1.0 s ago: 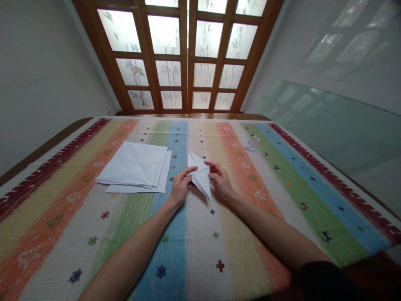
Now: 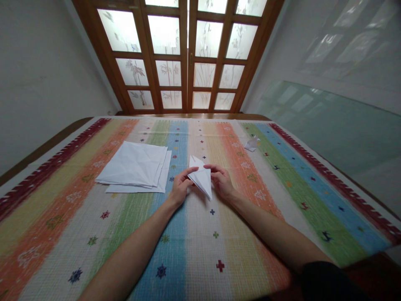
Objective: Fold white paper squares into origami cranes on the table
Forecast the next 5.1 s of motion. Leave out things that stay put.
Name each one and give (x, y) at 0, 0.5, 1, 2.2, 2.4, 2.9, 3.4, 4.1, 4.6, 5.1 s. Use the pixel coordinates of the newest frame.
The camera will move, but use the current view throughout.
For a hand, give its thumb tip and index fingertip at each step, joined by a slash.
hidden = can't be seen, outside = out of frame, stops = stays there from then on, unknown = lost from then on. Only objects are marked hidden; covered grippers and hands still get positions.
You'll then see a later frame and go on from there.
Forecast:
white origami paper: (200, 176) (199, 175) (198, 177) (193, 171) (194, 172) (196, 166) (196, 172) (199, 174) stops
left hand: (193, 182)/(198, 170) (196, 176)/(198, 177) (200, 181)/(196, 169) (194, 173)/(193, 175) (195, 175)/(184, 163) (198, 177)/(196, 175) (192, 173)/(190, 174) (194, 176)/(191, 173) (199, 175)/(192, 174) (193, 173)/(188, 173)
right hand: (210, 175)/(205, 169) (206, 177)/(205, 169) (201, 179)/(201, 169) (202, 178)/(203, 179) (202, 176)/(204, 179) (203, 177)/(204, 178) (200, 183)/(201, 186) (206, 175)/(206, 166) (205, 175)/(200, 169) (208, 172)/(212, 167)

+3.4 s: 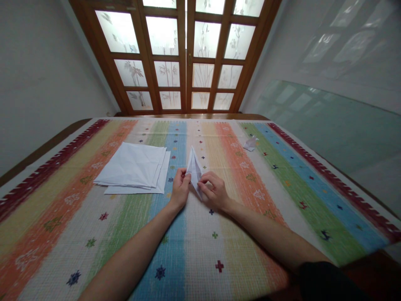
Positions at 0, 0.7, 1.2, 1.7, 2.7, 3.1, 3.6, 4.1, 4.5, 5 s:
left hand: (191, 174)/(188, 175) (193, 177)/(190, 173) (197, 175)/(190, 174) (192, 174)/(187, 173) (194, 174)/(193, 177) (190, 173)/(187, 174) (197, 176)/(199, 178) (192, 174)/(190, 168) (197, 177)/(190, 173) (193, 176)/(190, 164)
right hand: (199, 184)/(200, 186) (205, 176)/(205, 167) (204, 176)/(199, 169) (206, 172)/(211, 167) (203, 177)/(207, 177) (199, 180)/(205, 170) (200, 181)/(200, 167) (204, 175)/(207, 165) (201, 178)/(203, 168) (202, 176)/(203, 170)

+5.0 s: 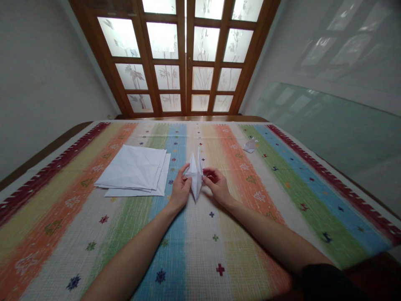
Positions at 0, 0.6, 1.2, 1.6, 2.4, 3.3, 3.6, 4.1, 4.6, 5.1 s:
white origami paper: (195, 176) (197, 175) (198, 175) (196, 175) (204, 175) (196, 181) (197, 186) (200, 183) stops
left hand: (193, 178)/(190, 166) (195, 177)/(194, 176) (195, 178)/(197, 177) (191, 173)/(191, 173) (210, 195)/(206, 174) (191, 172)/(190, 176) (194, 175)/(189, 173) (196, 177)/(194, 177) (197, 176)/(193, 180) (194, 174)/(191, 180)
right hand: (202, 178)/(203, 172) (205, 179)/(207, 165) (206, 175)/(204, 177) (202, 182)/(201, 176) (207, 178)/(206, 177) (206, 175)/(205, 173) (203, 178)/(203, 180) (201, 182)/(207, 177) (207, 177)/(207, 177) (202, 180)/(204, 165)

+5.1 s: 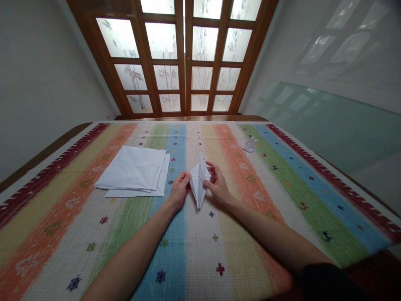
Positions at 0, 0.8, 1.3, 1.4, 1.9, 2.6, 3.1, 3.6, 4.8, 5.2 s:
white origami paper: (199, 181) (200, 182) (200, 178) (200, 179) (204, 179) (199, 177) (201, 174) (211, 169) (200, 174) (202, 168)
left hand: (193, 174)/(190, 180) (193, 179)/(196, 182) (199, 182)/(196, 169) (205, 192)/(199, 169) (200, 184)/(201, 183) (194, 176)/(191, 182) (186, 172)/(185, 173) (199, 193)/(207, 179) (196, 188)/(194, 188) (198, 180)/(194, 167)
right hand: (202, 180)/(204, 165) (207, 177)/(202, 179) (203, 179)/(204, 165) (203, 177)/(205, 166) (205, 172)/(209, 167) (205, 179)/(200, 178) (215, 164)/(214, 168) (212, 165)/(213, 168) (209, 170)/(207, 163) (218, 180)/(206, 171)

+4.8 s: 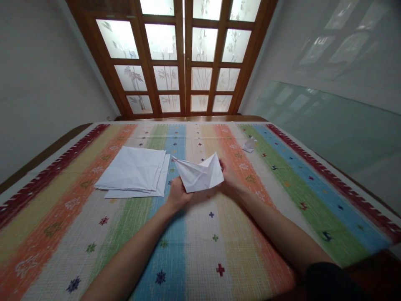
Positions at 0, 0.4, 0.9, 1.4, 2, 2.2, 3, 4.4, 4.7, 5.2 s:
white origami paper: (199, 174) (202, 168) (202, 172) (204, 179) (202, 181) (202, 182) (203, 181) (202, 180) (203, 179) (140, 160)
left hand: (196, 188)/(194, 188) (197, 180)/(194, 167) (190, 176)/(191, 170) (195, 185)/(195, 169) (200, 209)/(195, 182) (191, 215)/(195, 197) (192, 226)/(192, 206) (203, 210)/(202, 196) (198, 198)/(198, 199) (125, 179)/(131, 178)
right hand: (208, 170)/(207, 163) (217, 180)/(206, 171) (214, 168)/(214, 160) (216, 170)/(218, 154) (213, 195)/(211, 176) (219, 196)/(216, 181) (208, 177)/(209, 163) (227, 204)/(220, 197) (227, 204)/(220, 194) (242, 160)/(241, 153)

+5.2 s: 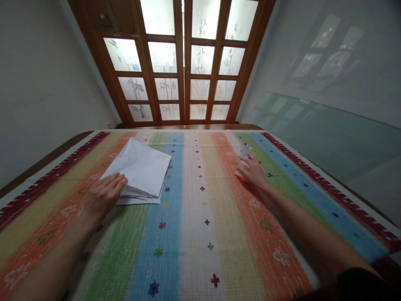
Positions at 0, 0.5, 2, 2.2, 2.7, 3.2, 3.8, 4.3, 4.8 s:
white origami paper: (138, 167) (133, 176) stops
small white paper crane: (245, 152) (228, 155) (189, 182) (190, 183) (191, 187) (188, 184) (192, 190) (191, 188) (189, 187)
left hand: (123, 185)/(129, 185) (144, 191)/(143, 185) (190, 189)/(181, 184) (191, 189)/(183, 188) (191, 192)/(193, 193) (189, 190)/(183, 183) (192, 195)/(188, 187) (191, 194)/(190, 188) (192, 193)/(192, 192)
right hand: (238, 167)/(237, 160) (226, 158)/(224, 157) (200, 181)/(199, 176) (192, 191)/(196, 182) (192, 195)/(196, 176) (194, 189)/(198, 183) (194, 191)/(197, 183) (194, 190)/(196, 188) (197, 189)/(198, 190)

